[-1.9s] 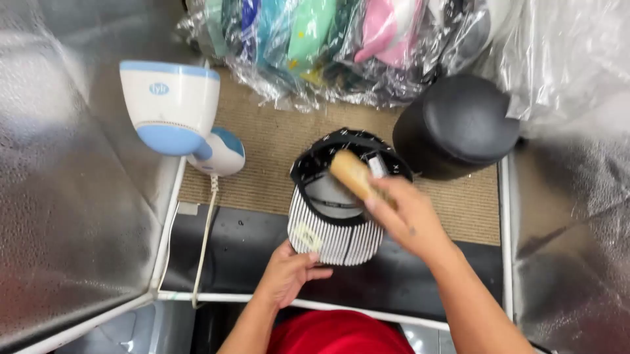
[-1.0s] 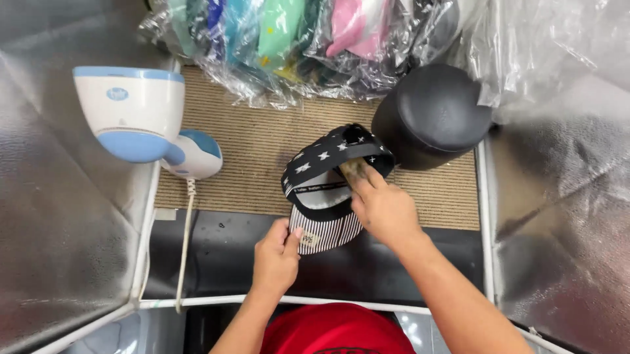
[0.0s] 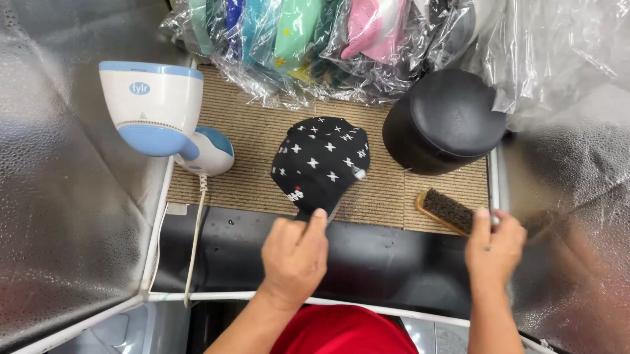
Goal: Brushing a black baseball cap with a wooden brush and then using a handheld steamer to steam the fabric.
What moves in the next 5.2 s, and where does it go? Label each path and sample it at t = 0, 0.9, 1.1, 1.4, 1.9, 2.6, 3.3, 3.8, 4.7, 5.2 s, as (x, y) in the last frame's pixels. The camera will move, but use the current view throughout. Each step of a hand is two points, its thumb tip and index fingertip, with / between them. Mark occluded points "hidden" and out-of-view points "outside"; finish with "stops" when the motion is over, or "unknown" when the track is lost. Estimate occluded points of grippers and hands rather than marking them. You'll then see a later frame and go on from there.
black baseball cap with white crosses: (320, 165) (382, 196) (426, 161) (424, 148) (345, 221) (364, 161) (361, 170) (359, 178) (362, 171) (363, 177)
black dome-shaped hat form: (444, 120) (444, 120) (444, 120) (412, 127) (353, 141) hidden hidden hidden hidden hidden
left hand: (317, 225)/(320, 212) (360, 158)/(356, 154) (423, 110)/(408, 110) (436, 101)/(407, 98) (308, 178)/(302, 182) (308, 153)/(297, 155) (315, 202)/(303, 179) (316, 212)/(304, 193) (336, 111)/(339, 116) (331, 121)/(335, 117)
right hand: (485, 213)/(495, 213) (435, 172)/(438, 151) (498, 138)/(502, 131) (487, 125)/(487, 121) (391, 192)/(395, 169) (390, 102)/(395, 103) (410, 196)/(416, 202) (403, 206)/(405, 201) (369, 102)/(361, 108) (369, 109)/(366, 111)

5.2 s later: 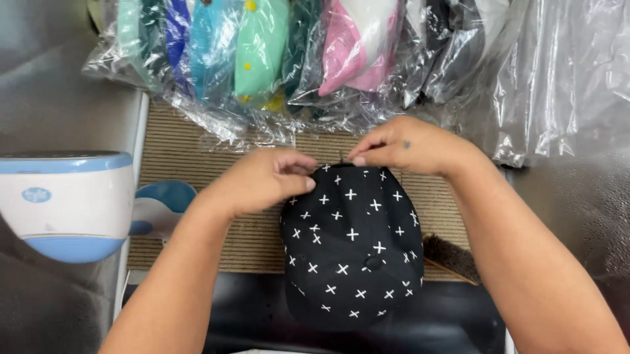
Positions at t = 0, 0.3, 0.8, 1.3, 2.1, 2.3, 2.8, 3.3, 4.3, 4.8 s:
black baseball cap with white crosses: (351, 244) (352, 245) (351, 248) (350, 245) (347, 246) (348, 244) (345, 239) (344, 235) (345, 256) (347, 252)
wooden bristle brush: (452, 260) (452, 260) (452, 260) (452, 260) (452, 260) (452, 260) (452, 260) (452, 260) (467, 261) (348, 262)
left hand: (309, 178)/(315, 166) (311, 183)/(316, 171) (295, 187)/(303, 186) (291, 194)/(299, 184) (297, 194)/(303, 187) (274, 193)/(271, 187) (300, 270)/(303, 265) (296, 270)/(298, 261) (309, 301)/(274, 274) (369, 289)/(355, 263)
right hand: (356, 159)/(352, 158) (361, 160)/(357, 165) (390, 154)/(384, 161) (404, 201)/(401, 178) (392, 189)/(400, 184) (406, 198)/(408, 195) (393, 265)/(393, 255) (389, 258)/(394, 251) (496, 285)/(511, 285) (366, 271)/(347, 243)

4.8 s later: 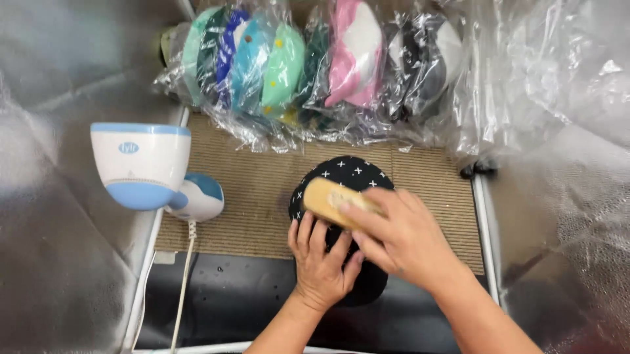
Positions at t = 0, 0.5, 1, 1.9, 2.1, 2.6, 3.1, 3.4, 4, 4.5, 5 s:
wooden bristle brush: (342, 205) (339, 198) (370, 164) (352, 153) (378, 165) (358, 200) (410, 228) (370, 219) (394, 174) (375, 227) (370, 176)
left hand: (360, 254)/(349, 229) (358, 254)/(347, 229) (359, 256)/(348, 232) (356, 258)/(347, 235) (358, 262)/(348, 238) (355, 259)/(345, 235) (357, 257)/(348, 232) (362, 257)/(350, 230) (362, 254)/(353, 227) (371, 259)/(363, 220) (369, 198)/(359, 181)
right hand: (357, 232)/(342, 206) (352, 222)/(342, 199) (380, 168)/(375, 164) (362, 155)/(355, 144) (385, 164)/(381, 158) (369, 228)/(368, 203) (414, 236)/(418, 213) (369, 252)/(378, 220) (405, 179)/(406, 168) (378, 252)/(384, 222) (348, 243)/(369, 223)

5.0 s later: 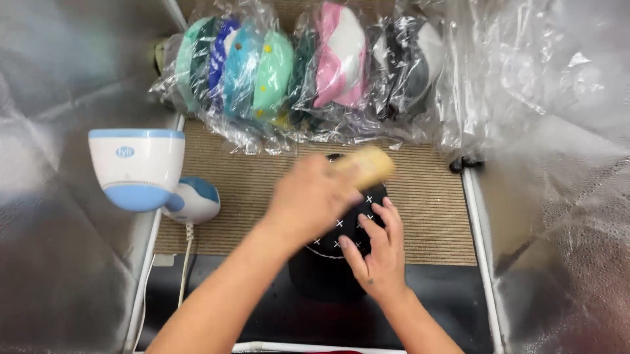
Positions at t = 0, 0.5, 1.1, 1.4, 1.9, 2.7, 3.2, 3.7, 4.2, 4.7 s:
wooden bristle brush: (360, 171) (306, 155) (299, 192) (272, 210) (276, 207) (302, 235) (308, 207) (307, 200) (287, 201) (285, 190)
left hand: (360, 193)/(351, 177) (312, 165)/(303, 148) (302, 219)/(287, 188) (279, 229)/(262, 208) (282, 220)/(271, 203) (309, 266)/(293, 237) (315, 238)/(296, 206) (314, 230)/(298, 203) (291, 223)/(275, 197) (293, 221)/(276, 191)
right hand: (342, 238)/(361, 218) (344, 242)/(365, 223) (347, 236)/(365, 219) (346, 236)/(366, 219) (351, 235)/(368, 215) (351, 237)/(365, 218) (349, 236)/(366, 218) (349, 237)/(366, 218) (351, 235)/(367, 217) (341, 247)/(343, 236)

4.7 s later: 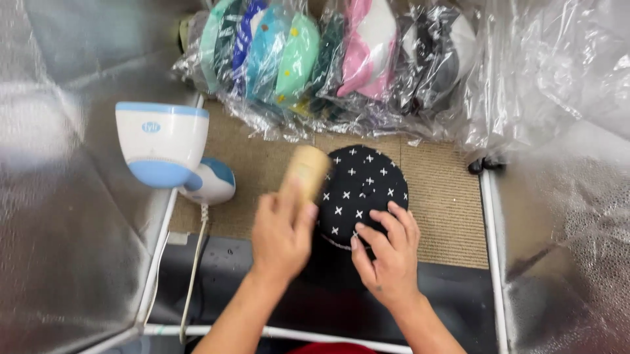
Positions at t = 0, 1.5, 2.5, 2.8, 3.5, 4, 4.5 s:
wooden bristle brush: (304, 179) (288, 207) (351, 228) (267, 202) (267, 239) (302, 291) (350, 296)
left hand: (310, 210)/(294, 178) (290, 216)/(278, 205) (350, 264)/(320, 225) (281, 221)/(252, 203) (265, 261)/(249, 232) (291, 317)/(286, 272) (290, 273)/(284, 255)
right hand: (356, 239)/(359, 228) (383, 217)/(381, 219) (343, 153)/(336, 148) (344, 149)/(338, 144) (344, 152)/(339, 148) (328, 255)/(329, 240) (354, 320)/(355, 296)

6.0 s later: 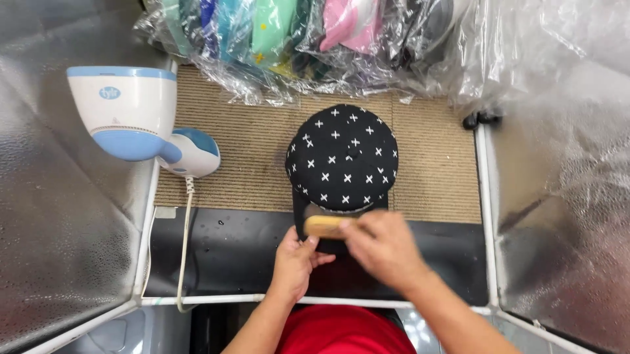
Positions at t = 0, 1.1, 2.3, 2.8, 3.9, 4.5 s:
black baseball cap with white crosses: (342, 175) (338, 177) (339, 177) (349, 163) (346, 163) (340, 167)
wooden bristle brush: (335, 226) (354, 152) (350, 141) (376, 127) (401, 183) (387, 146)
left hand: (315, 235)/(315, 227) (311, 232)/(309, 224) (310, 234)/(304, 232) (355, 216)/(342, 190) (364, 208)/(357, 187) (363, 208)/(358, 187)
right hand: (348, 229)/(341, 224) (363, 188)/(362, 161) (360, 169)/(365, 147) (391, 148)/(390, 127) (409, 185)/(403, 179) (402, 174)/(407, 150)

